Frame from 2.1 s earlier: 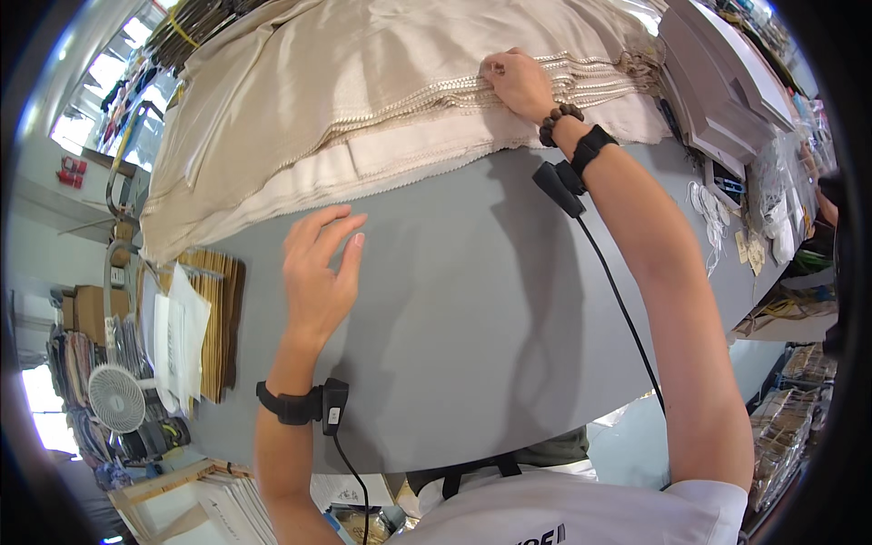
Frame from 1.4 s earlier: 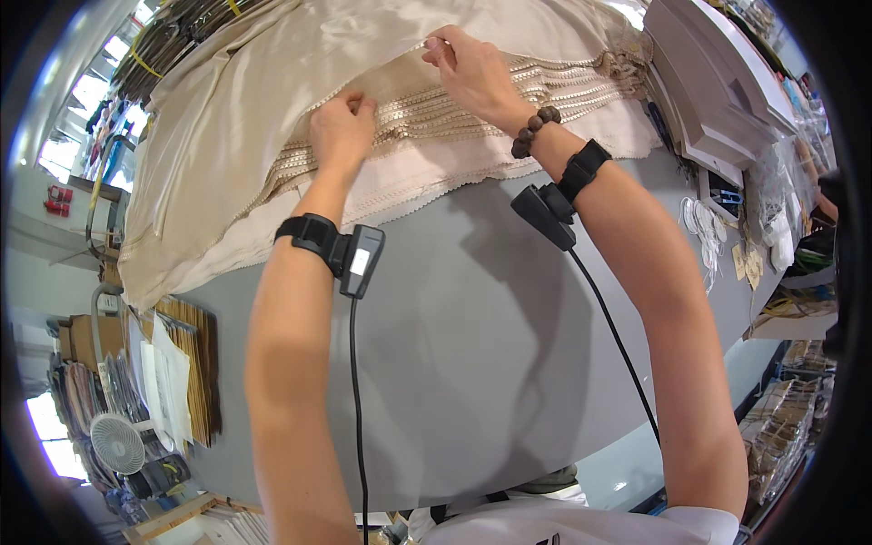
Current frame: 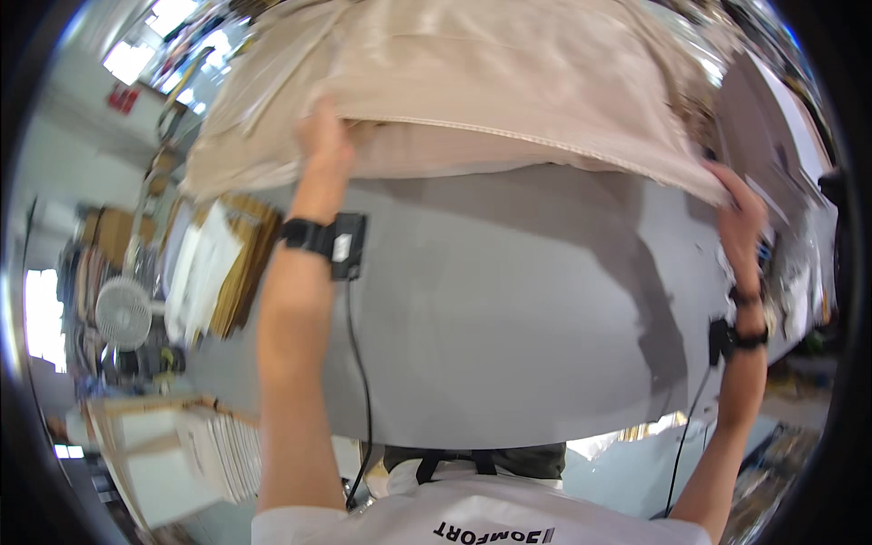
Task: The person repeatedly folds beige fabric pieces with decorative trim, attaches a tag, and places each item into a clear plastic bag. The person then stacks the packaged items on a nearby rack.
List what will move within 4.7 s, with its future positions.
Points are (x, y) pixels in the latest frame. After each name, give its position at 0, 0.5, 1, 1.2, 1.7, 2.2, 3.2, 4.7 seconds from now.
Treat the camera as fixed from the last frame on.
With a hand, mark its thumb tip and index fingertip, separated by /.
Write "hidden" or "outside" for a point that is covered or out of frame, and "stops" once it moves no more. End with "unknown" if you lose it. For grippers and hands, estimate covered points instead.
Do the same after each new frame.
beige satin fabric with decorative trim: (484, 79) (435, 95) (388, 124) (381, 161) (381, 242) (466, 243) (422, 251) (461, 189)
left hand: (325, 93)/(325, 94) (266, 130)/(262, 132) (131, 145)/(140, 137) (146, 208)/(151, 196) (187, 225)/(182, 214) (350, 277)/(339, 268) (332, 365)/(317, 374) (80, 295)/(77, 281)
right hand: (723, 196)/(709, 163) (801, 266)/(798, 254) (726, 290)/(724, 281) (736, 298)/(734, 287) (715, 320)/(719, 304) (440, 346)/(406, 277) (426, 337)/(356, 306) unknown

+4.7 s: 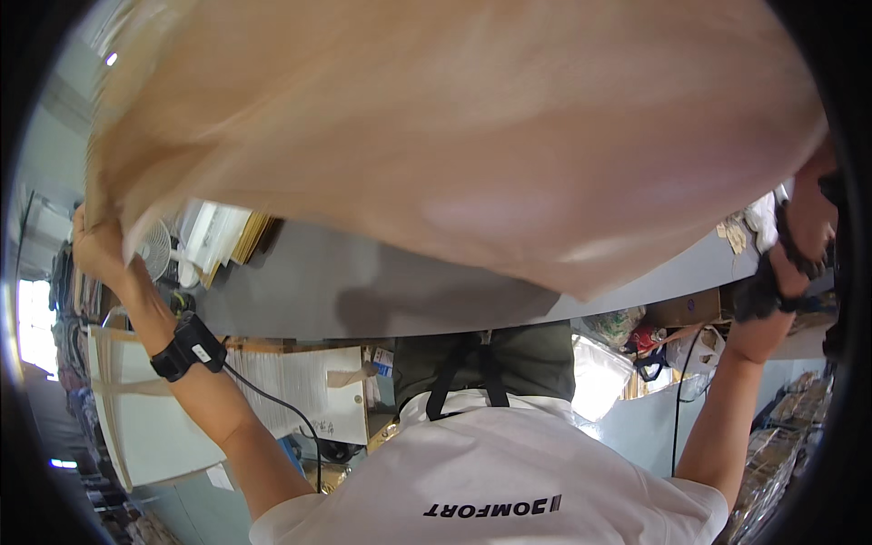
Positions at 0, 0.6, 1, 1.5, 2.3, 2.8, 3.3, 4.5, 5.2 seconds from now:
beige satin fabric with decorative trim: (456, 123) (459, 54) (475, 233) (470, 250) (476, 228) (476, 226) (479, 233) (486, 247) (485, 262)
left hand: (122, 190)/(120, 181) (45, 204)/(49, 176) (208, 319)/(215, 323) (336, 214)/(315, 205) (284, 276)/(288, 271) (295, 242)/(290, 246) (300, 273)/(293, 253) (294, 237)/(291, 225) (301, 297)/(295, 279)

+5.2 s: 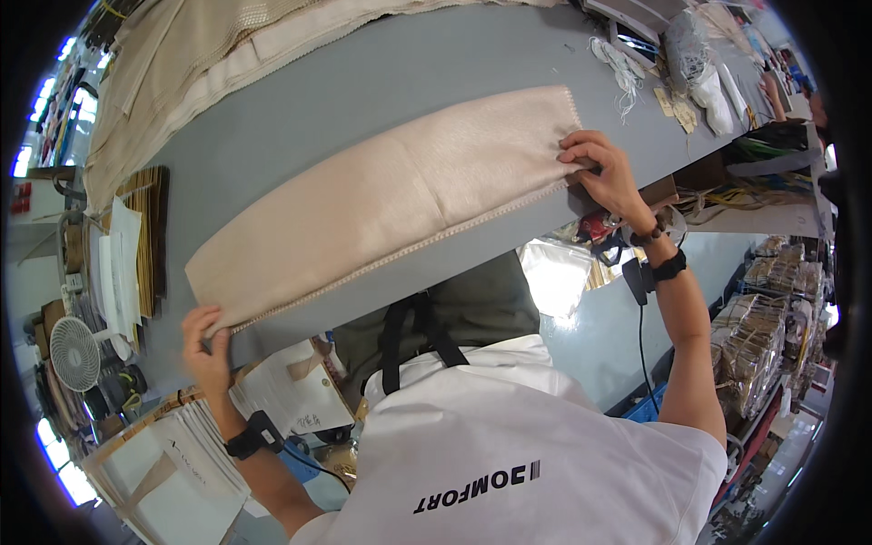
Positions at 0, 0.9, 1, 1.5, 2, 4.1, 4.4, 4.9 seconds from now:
beige satin fabric with decorative trim: (392, 202) (431, 168) (434, 163) (428, 176) (371, 203) (401, 188) stops
round white hang tag with string: hidden hidden hidden hidden hidden (638, 66) (626, 38) (437, 145)
left hand: (216, 323)/(203, 307) (463, 208)/(454, 180) (466, 211)/(456, 179) (416, 188)/(407, 156) (334, 235)/(313, 202) (345, 234)/(325, 186) stops
right hand: (568, 165)/(565, 148) (552, 140)/(579, 137) (552, 139)/(577, 134) (434, 141)/(428, 105) (385, 204)/(371, 175) (642, 53)/(640, 56) (631, 28)/(625, 28) (447, 120)/(444, 116)

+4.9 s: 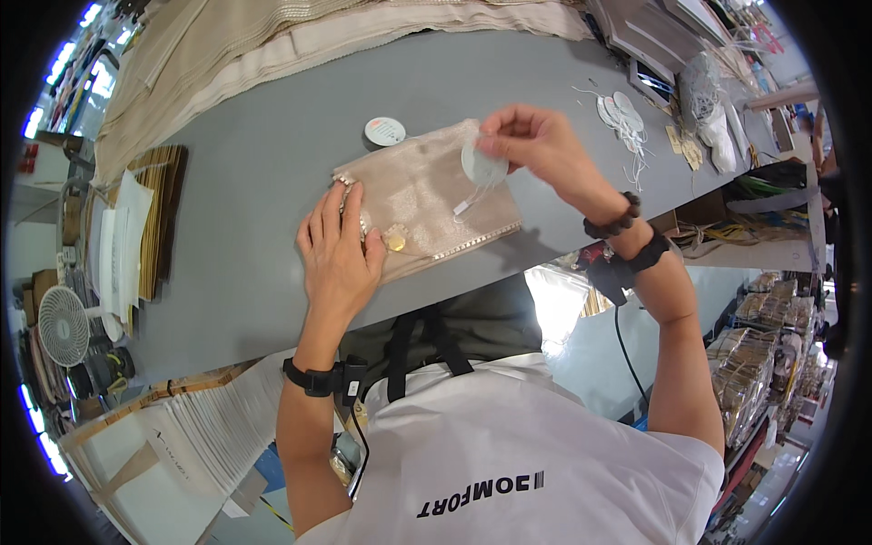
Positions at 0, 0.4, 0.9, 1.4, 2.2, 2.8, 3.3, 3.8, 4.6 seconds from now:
beige satin fabric with decorative trim: (426, 198) (426, 198) (426, 198) (419, 201) (418, 198) (421, 180) (418, 183) (410, 196) (401, 199)
round white hang tag with string: (484, 161) (471, 191) (471, 191) (456, 172) (495, 168) (488, 187) (488, 186) (487, 190) (483, 191)
round white hang tag with string: (384, 131) (381, 133) (584, 109) stops
left hand: (371, 235)/(356, 189) (371, 234)/(357, 187) (378, 236)/(375, 207) (393, 254)/(391, 245) (383, 266)/(385, 257) (385, 265)/(385, 257) (387, 263)/(385, 254) (387, 264)/(382, 257) (384, 267)/(373, 245)
right hand: (484, 139)/(479, 135) (426, 156)/(432, 147) (506, 160)/(500, 145) (444, 185)/(449, 159) (461, 229)/(470, 221) (380, 216)/(377, 211) (379, 226)/(377, 218) (408, 255)/(405, 251) (402, 257)/(399, 251)

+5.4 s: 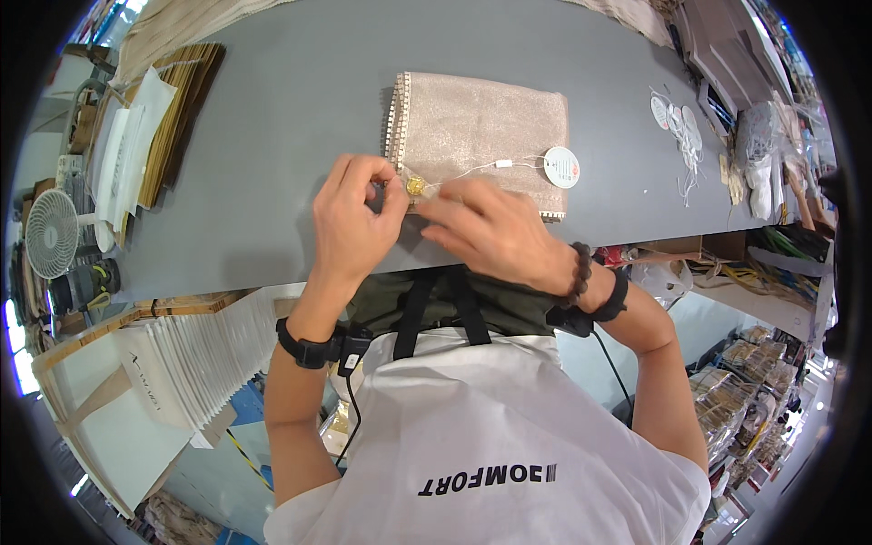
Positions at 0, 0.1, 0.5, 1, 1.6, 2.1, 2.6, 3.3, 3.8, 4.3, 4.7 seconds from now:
beige satin fabric with decorative trim: (480, 140) (480, 140) (480, 140) (480, 140) (473, 120) (555, 108) (559, 121) (551, 122) (543, 173) (504, 155) (433, 192)
round white hang tag with string: (560, 168) (559, 167) (556, 143) (527, 133) (493, 123) (533, 116) (569, 112) hidden hidden hidden hidden
frosted plastic zip bag: hidden hidden hidden hidden hidden (207, 111) (322, 99) (326, 105) (390, 122) (387, 123) (334, 180)
left hand: (399, 182)/(394, 176) (410, 174)/(407, 168) (435, 176)/(428, 173) (436, 169)/(426, 164) (203, 142)/(201, 133) (224, 162)/(225, 156) (319, 178)/(317, 163) (354, 181)/(356, 148) (451, 173)/(458, 135) (450, 143)/(445, 114) (438, 135)/(430, 128)
right hand: (434, 227)/(435, 207) (460, 228)/(459, 218) (495, 173)/(494, 166) (459, 167)/(447, 159) (454, 164)/(448, 158) (515, 111)/(509, 97) (340, 173)/(336, 163) (506, 113)/(479, 83) (499, 176)/(494, 130) (445, 159)/(444, 103) (388, 264)/(378, 244)

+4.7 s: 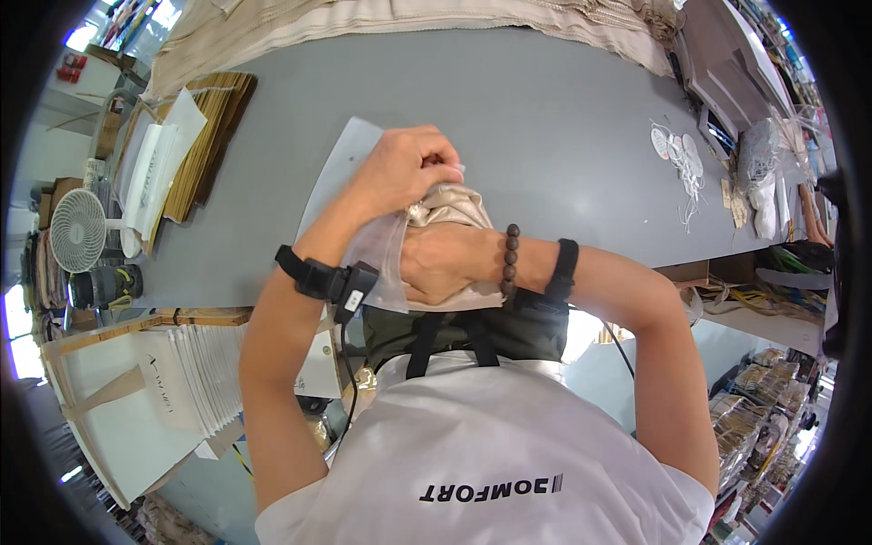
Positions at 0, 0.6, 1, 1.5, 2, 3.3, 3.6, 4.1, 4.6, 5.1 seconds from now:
beige satin fabric with decorative trim: (447, 225) (425, 171) (387, 161) (423, 178) (430, 210) (478, 197) (432, 192) (391, 219) (364, 179) (348, 178)
frosted plastic zip bag: (357, 211) (383, 141) (376, 145) (412, 165) (356, 139) (338, 186) (332, 190) (333, 232) (346, 163) (356, 173)
left hand: (452, 172)/(445, 166) (406, 224)/(406, 238) (382, 232)/(395, 250) (351, 169)/(342, 164) (289, 137)/(281, 141) (386, 193)/(382, 178) (375, 190)/(370, 184) (367, 160)/(362, 157) (354, 239)/(355, 259) (363, 258)/(365, 272)
right hand: (404, 290)/(395, 271) (372, 161)/(378, 140) (369, 201)/(355, 165) (433, 225)/(423, 175) (456, 249)/(431, 208) (447, 200)/(437, 170) (396, 200)/(387, 169) (386, 279)/(366, 260) (337, 201)/(331, 170) (368, 227)/(349, 180)

